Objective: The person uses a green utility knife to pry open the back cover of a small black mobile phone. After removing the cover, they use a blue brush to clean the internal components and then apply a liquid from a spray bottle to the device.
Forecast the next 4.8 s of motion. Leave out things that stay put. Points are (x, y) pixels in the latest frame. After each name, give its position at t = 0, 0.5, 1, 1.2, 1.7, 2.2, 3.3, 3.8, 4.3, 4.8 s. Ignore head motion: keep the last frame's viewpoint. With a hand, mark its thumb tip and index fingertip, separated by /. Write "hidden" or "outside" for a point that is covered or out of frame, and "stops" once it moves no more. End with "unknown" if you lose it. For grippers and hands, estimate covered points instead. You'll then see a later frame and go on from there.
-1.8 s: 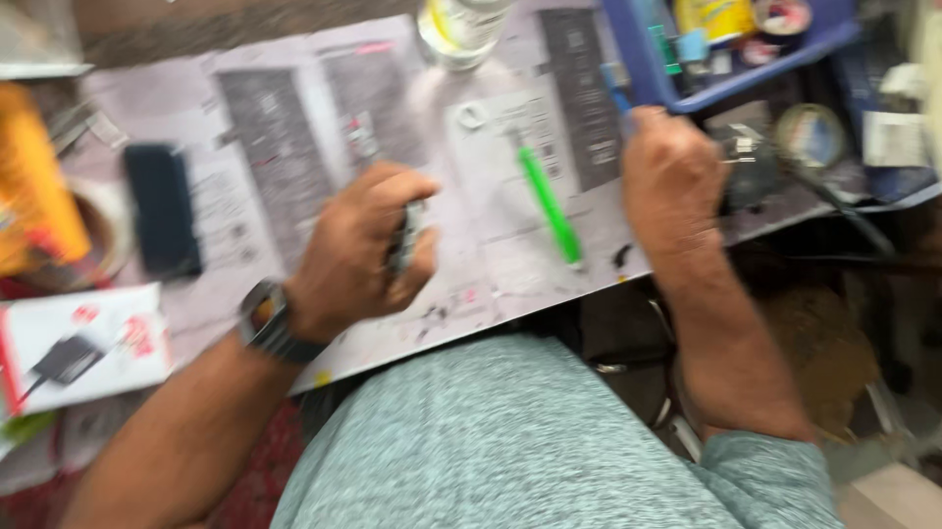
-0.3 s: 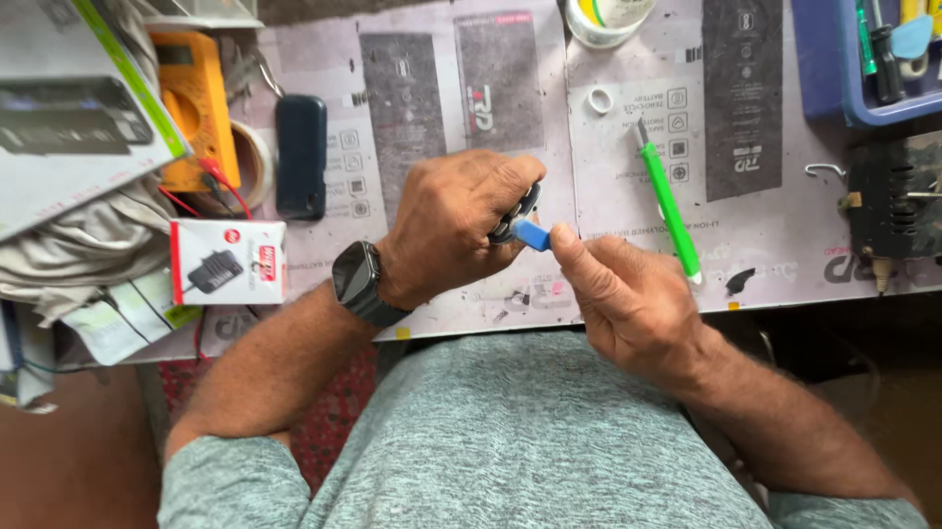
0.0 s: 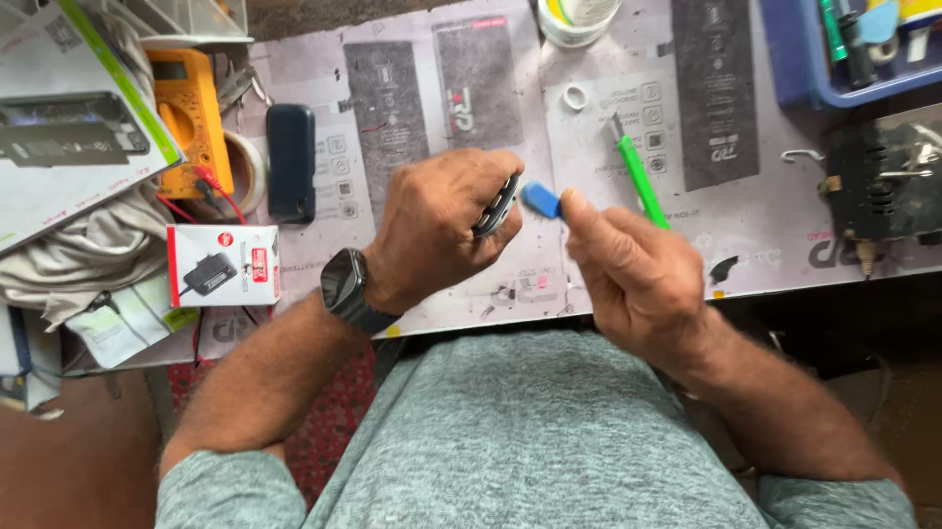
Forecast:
small black mobile phone: (496, 207) (501, 212) (502, 207) (503, 222) (505, 213) (510, 199) (503, 214) (507, 218) (504, 198) (506, 338)
blue brush: (545, 201) (518, 200) (543, 188) (525, 185) (517, 186) (535, 198) (533, 199) (513, 221) (493, 215) (674, 94)
left hand: (512, 197)/(514, 171) (537, 207)/(531, 180) (528, 204)/(528, 176) (540, 213)/(539, 185) (545, 203)/(537, 180) (543, 200)/(537, 164) (530, 212)/(526, 180) (527, 212)/(528, 184) (517, 191)/(523, 168) (533, 314)/(540, 276)
right hand: (560, 249)/(558, 200) (544, 245)/(548, 206) (554, 254)/(560, 211) (547, 250)/(555, 210) (550, 248)/(555, 212) (571, 256)/(576, 222) (571, 252)/(573, 216) (558, 242)/(552, 210) (547, 245)/(535, 208) (659, 159)/(684, 119)

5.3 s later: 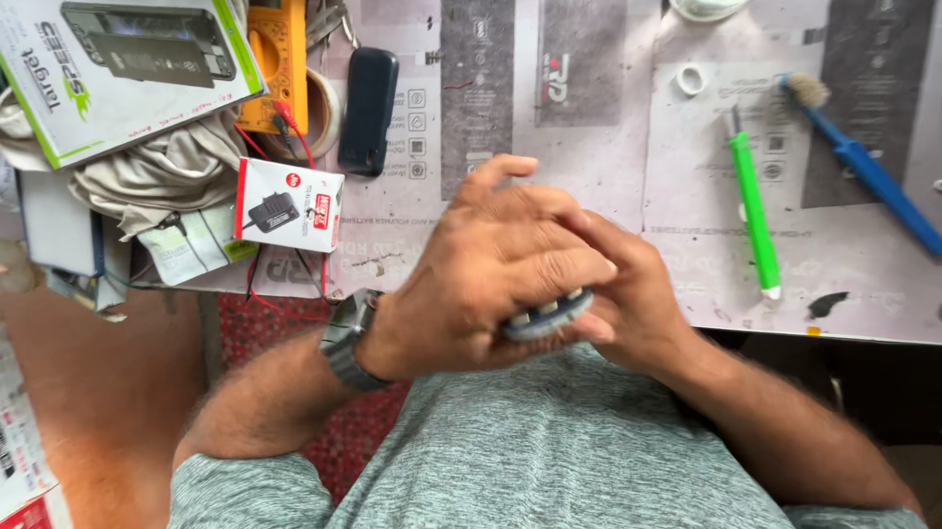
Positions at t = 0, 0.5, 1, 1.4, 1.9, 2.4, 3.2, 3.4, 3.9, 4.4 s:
small black mobile phone: (548, 316) (513, 276) (510, 276) (507, 271) (504, 259) (528, 265) (599, 170) (592, 158) (556, 166) (617, 217)
clear spray bottle: (706, 7) (706, 7) (706, 7) (706, 7) (706, 7) (706, 7) (706, 7) (706, 7) (718, 441) (716, 333)
left hand: (600, 342)/(601, 279) (556, 292)/(549, 251) (554, 299)/(550, 258) (551, 298)/(547, 256) (554, 295)/(549, 258) (602, 282)/(581, 235) (676, 168)/(658, 143) (660, 154)/(649, 128) (640, 153)/(629, 121) (671, 208)/(662, 182)
right hand: (533, 315)/(532, 228) (493, 260)/(487, 228) (488, 268)/(489, 233) (493, 257)/(490, 227) (496, 256)/(499, 236) (683, 223)/(708, 199) (745, 59)/outside outside (855, 515)/(791, 143) (640, 345)/(825, 317)

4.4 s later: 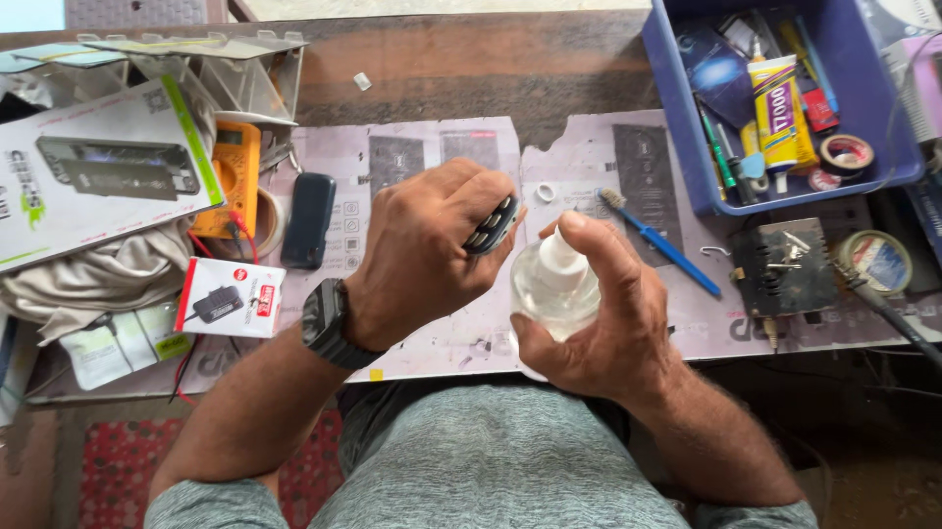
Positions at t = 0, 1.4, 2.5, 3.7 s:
clear spray bottle: (556, 287) (537, 295) (536, 291) (525, 285)
left hand: (517, 219)/(508, 201) (507, 241)/(503, 217) (511, 240)/(502, 220) (499, 232)/(485, 216)
right hand: (522, 313)/(574, 227) (511, 311)/(548, 248) (510, 309)/(548, 241) (502, 306)/(526, 237)

